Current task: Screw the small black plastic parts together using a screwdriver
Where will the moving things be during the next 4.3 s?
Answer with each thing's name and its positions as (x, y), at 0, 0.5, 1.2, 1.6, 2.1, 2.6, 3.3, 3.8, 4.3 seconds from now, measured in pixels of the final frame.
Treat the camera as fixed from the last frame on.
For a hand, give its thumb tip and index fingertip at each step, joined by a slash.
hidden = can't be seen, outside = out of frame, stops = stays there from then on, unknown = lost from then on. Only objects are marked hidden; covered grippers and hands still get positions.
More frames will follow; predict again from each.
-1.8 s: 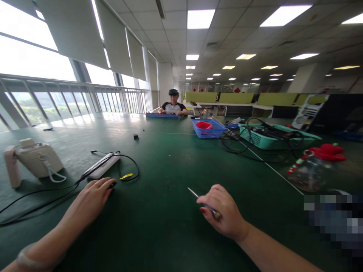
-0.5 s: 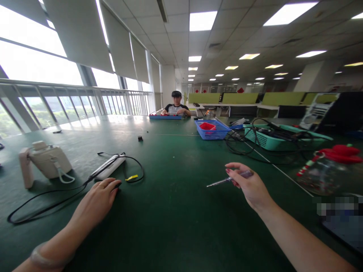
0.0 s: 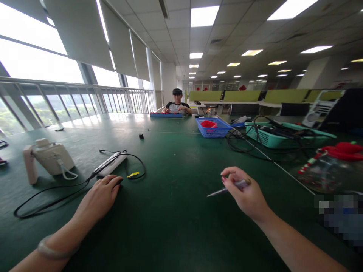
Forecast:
small screwdriver: (230, 188) (221, 196) (222, 199) stops
right hand: (223, 180)/(221, 180) (215, 187)/(211, 190) (214, 191)/(211, 192) stops

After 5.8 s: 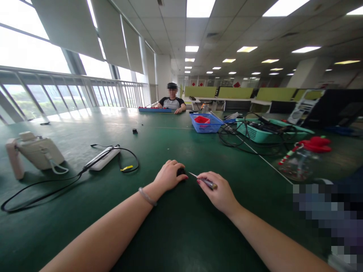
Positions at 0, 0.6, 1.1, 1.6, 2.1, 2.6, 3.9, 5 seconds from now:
small screwdriver: (204, 181) (199, 188) (199, 190) (200, 189) (196, 194) (194, 195) (201, 184) (205, 180)
right hand: (199, 181)/(197, 179) (196, 189)/(192, 186) (196, 192)/(192, 191) (197, 190)/(193, 189) (194, 194)/(190, 194) (192, 198)/(188, 199) (199, 184)/(195, 184) (201, 178)/(199, 182)

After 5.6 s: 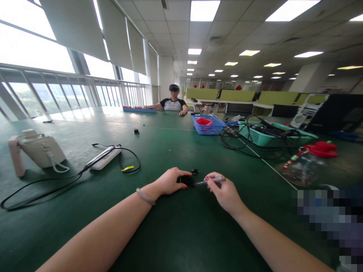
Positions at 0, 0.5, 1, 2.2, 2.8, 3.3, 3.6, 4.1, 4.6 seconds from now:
small screwdriver: (210, 181) (202, 191) (209, 185) (208, 176) (210, 175) stops
small black plastic part: (187, 181) (188, 182) (187, 182) (189, 181) (187, 178) (187, 181) (147, 186) (91, 188) (91, 189)
small black plastic part: (195, 172) (195, 172) (195, 172) (195, 172) (191, 174) (158, 177) (138, 178) (106, 181) (106, 181)
left hand: (187, 187)/(192, 174) (188, 190)/(193, 175) (189, 188)/(193, 174) (196, 186)/(195, 174) (192, 182)/(192, 172) (194, 183)/(194, 179) (155, 187)/(157, 183) (104, 170)/(108, 167) (102, 171)/(103, 170)
right hand: (206, 178)/(205, 184) (198, 191)/(195, 192) (203, 184)/(200, 186) (207, 177)/(203, 174) (208, 176)/(205, 175) stops

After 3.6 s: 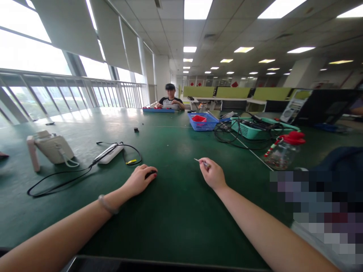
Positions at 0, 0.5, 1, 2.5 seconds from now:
small black plastic part: (149, 175) (101, 178) (102, 179) (98, 172)
small black plastic part: (142, 169) (114, 172) stops
left hand: (156, 174)/(157, 172) (112, 162)/(114, 161) (110, 163)/(110, 164) (101, 174)/(100, 169)

